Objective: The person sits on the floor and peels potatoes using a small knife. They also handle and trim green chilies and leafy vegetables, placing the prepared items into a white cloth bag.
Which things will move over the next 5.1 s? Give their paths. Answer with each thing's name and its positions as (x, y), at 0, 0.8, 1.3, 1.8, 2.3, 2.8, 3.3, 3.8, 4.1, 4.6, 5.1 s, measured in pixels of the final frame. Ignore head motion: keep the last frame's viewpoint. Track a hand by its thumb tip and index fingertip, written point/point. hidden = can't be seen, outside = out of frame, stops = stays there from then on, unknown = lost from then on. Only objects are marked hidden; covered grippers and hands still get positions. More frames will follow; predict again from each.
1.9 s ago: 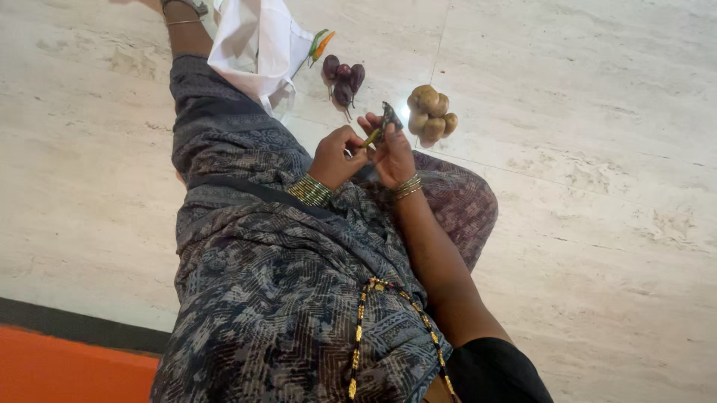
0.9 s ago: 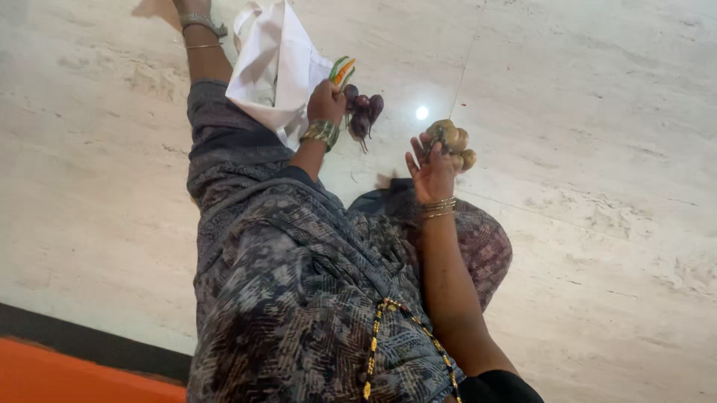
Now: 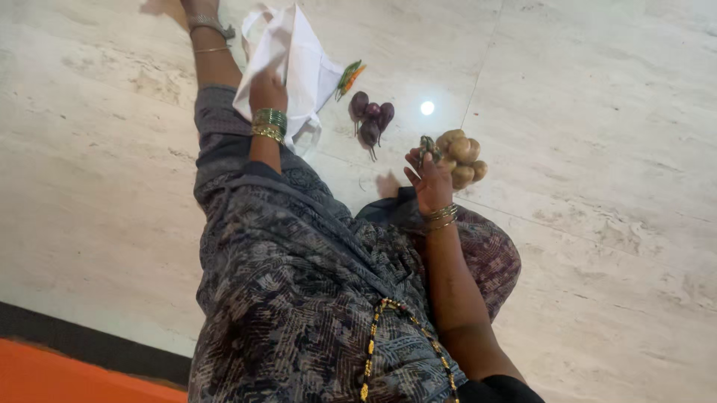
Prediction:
small dark checked cloth: (428, 149) (412, 153) (390, 156) (382, 172) (400, 166) (420, 164) (385, 169) (405, 160) (391, 162) (404, 161) (445, 154)
green chili: hidden hidden (289, 111) (394, 163) (394, 181) (403, 183) (392, 163) (398, 177) (398, 169) (396, 175) (404, 173)
left hand: (278, 73)/(275, 76) (259, 89)/(252, 84) (292, 116)/(295, 110) (382, 168)/(384, 164) (393, 187)/(387, 181) (395, 195)/(388, 189) (380, 173)/(380, 170) (391, 184)/(387, 181) (382, 179)/(379, 169) (390, 183)/(384, 177) (389, 184)/(384, 178)
right hand: (428, 157)/(422, 150) (412, 162)/(410, 156) (388, 165)/(397, 146) (391, 169)/(388, 150) (412, 165)/(408, 153) (432, 163)/(428, 155) (399, 171)/(379, 154) (413, 163)/(403, 153) (392, 172)/(377, 162) (407, 166)/(386, 156) (439, 153)/(437, 152)

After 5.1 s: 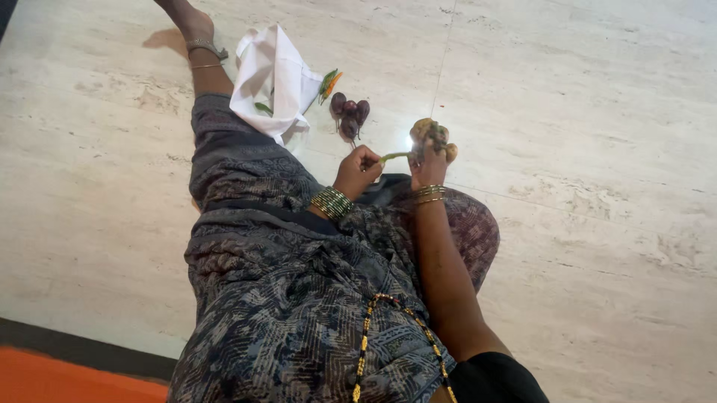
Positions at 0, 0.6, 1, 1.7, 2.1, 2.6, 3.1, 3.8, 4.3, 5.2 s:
small dark checked cloth: (435, 138) (387, 166) (373, 178) (362, 188) (382, 176) (366, 184) (382, 176) (373, 180) (371, 183) (369, 187)
green chili: (395, 156) (382, 151) (366, 161) (367, 178) (360, 175) (364, 193) (372, 193) (368, 189) (373, 182) (365, 184)
left hand: (382, 166)/(377, 162) (373, 163)/(369, 162) (358, 171)/(357, 173) (360, 187)/(358, 186) (357, 184)/(355, 183) (367, 196)/(361, 191) (371, 200)/(367, 197) (362, 191)/(360, 187) stops
right hand: (428, 136)/(427, 137) (381, 170)/(382, 160) (378, 174)/(377, 167) (372, 191)/(369, 183) (391, 180)/(388, 176) (370, 189)/(367, 185) (388, 182)/(385, 180) (377, 187)/(370, 184) (370, 190)/(364, 186) (368, 192)/(360, 188)

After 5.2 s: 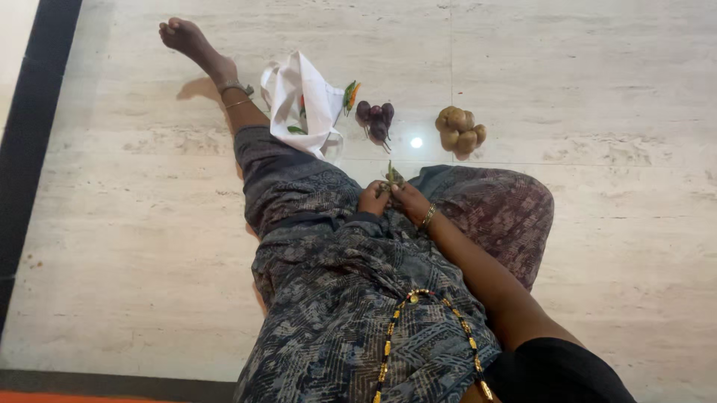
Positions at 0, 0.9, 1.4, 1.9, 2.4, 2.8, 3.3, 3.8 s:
small dark checked cloth: (394, 178) (388, 183) (406, 170) (406, 171) (409, 168) (392, 170) (385, 187) (392, 176)
green chili: (390, 175) (391, 175) (402, 188) (380, 168) (381, 169) (382, 170) (377, 177) (396, 169)
left hand: (390, 186)/(389, 179) (388, 185)/(389, 179) (397, 195)/(400, 191) (384, 178)/(385, 171) (385, 180)/(387, 173) (386, 181)/(387, 176) (390, 183)/(389, 182) (392, 186)/(392, 183)
right hand: (393, 183)/(385, 180) (390, 179)/(383, 176) (405, 167)/(395, 171) (401, 173)/(403, 163) (403, 172)/(405, 169) (395, 176)/(394, 169) (386, 182)/(386, 174) (398, 171)/(392, 175)

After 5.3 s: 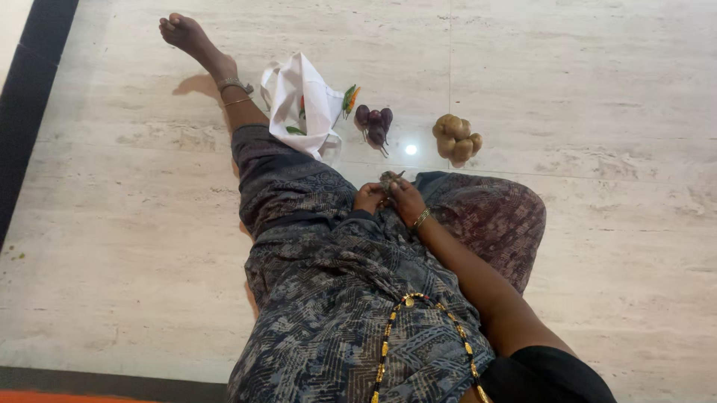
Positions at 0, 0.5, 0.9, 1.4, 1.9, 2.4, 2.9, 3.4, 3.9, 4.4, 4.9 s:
small dark checked cloth: (389, 180) (404, 175) (395, 180) (401, 179) (428, 168) (398, 182) (399, 177) (397, 182) (393, 179) (413, 172) (401, 175)
left hand: (388, 183)/(385, 181) (401, 191)/(396, 186) (391, 185)/(389, 183) (403, 193)/(397, 189) (395, 186)/(391, 184) (399, 189)/(394, 187) (398, 190)/(393, 188) (394, 186)/(389, 185) (395, 185)/(388, 182) (401, 192)/(396, 189) (391, 182)/(386, 179)
right hand: (395, 182)/(388, 178) (411, 173)/(407, 170) (405, 181)/(398, 179) (407, 177)/(400, 174) (433, 168)/(427, 162) (394, 188)/(387, 183) (404, 187)/(385, 179) (414, 179)/(385, 178) (388, 186)/(388, 171) (410, 173)/(406, 170) (400, 179)/(404, 168)

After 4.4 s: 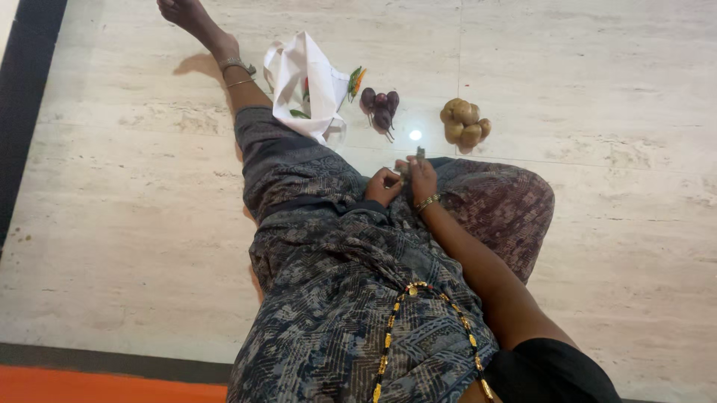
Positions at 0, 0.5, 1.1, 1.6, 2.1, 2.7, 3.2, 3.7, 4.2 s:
small dark checked cloth: (417, 159) (404, 162) (398, 161) (395, 158) (391, 161) (388, 180) (389, 179) (418, 159) (388, 170)
green chili: (402, 176) (394, 166) (394, 173) (392, 173) (382, 160) (392, 165) (402, 169) (403, 183) (395, 160)
left hand: (404, 180)/(399, 176) (394, 169)/(389, 166) (394, 170)/(390, 168) (387, 167)/(385, 166) (386, 167)/(386, 166) (389, 172)/(387, 172) (397, 179)/(391, 174) (404, 187)/(404, 177) (394, 171)/(392, 170)
right hand: (414, 160)/(409, 157) (403, 166)/(408, 155) (404, 168)/(402, 164) (400, 166)/(395, 169) (404, 163)/(389, 168) (391, 171)/(393, 166) (396, 174)/(396, 164) (427, 151)/(430, 143) (395, 166)/(390, 158)

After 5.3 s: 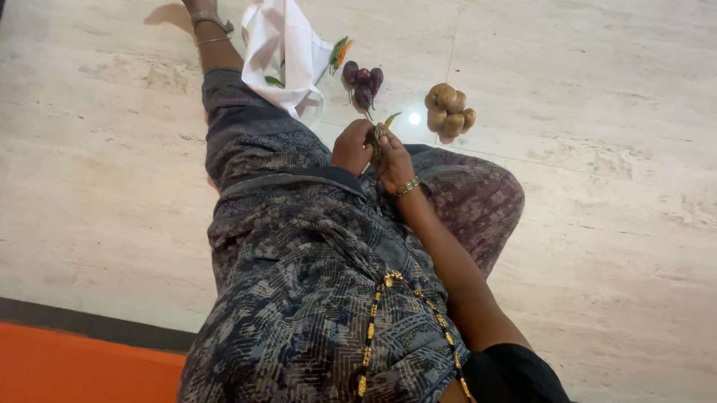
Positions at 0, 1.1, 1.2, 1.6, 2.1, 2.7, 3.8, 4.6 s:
small dark checked cloth: (376, 141) (389, 131) (386, 132) (389, 135) (391, 133) (379, 138) (383, 128) (438, 117)
green chili: (387, 124) (390, 122) (387, 122) (375, 116) (377, 122) (375, 126) (389, 120) (409, 137)
left hand: (371, 141)/(370, 129) (376, 141)/(375, 135) (376, 142)/(374, 136) (373, 132)/(365, 127) (371, 139)/(364, 133) (374, 148)/(371, 138) (378, 132)/(376, 132) (398, 147)/(393, 149)
right hand: (384, 137)/(378, 125) (387, 136)/(381, 122) (391, 134)/(386, 121) (395, 139)/(402, 124) (386, 138)/(398, 135) (383, 138)/(374, 127) (390, 132)/(380, 128) (451, 110)/(444, 108)

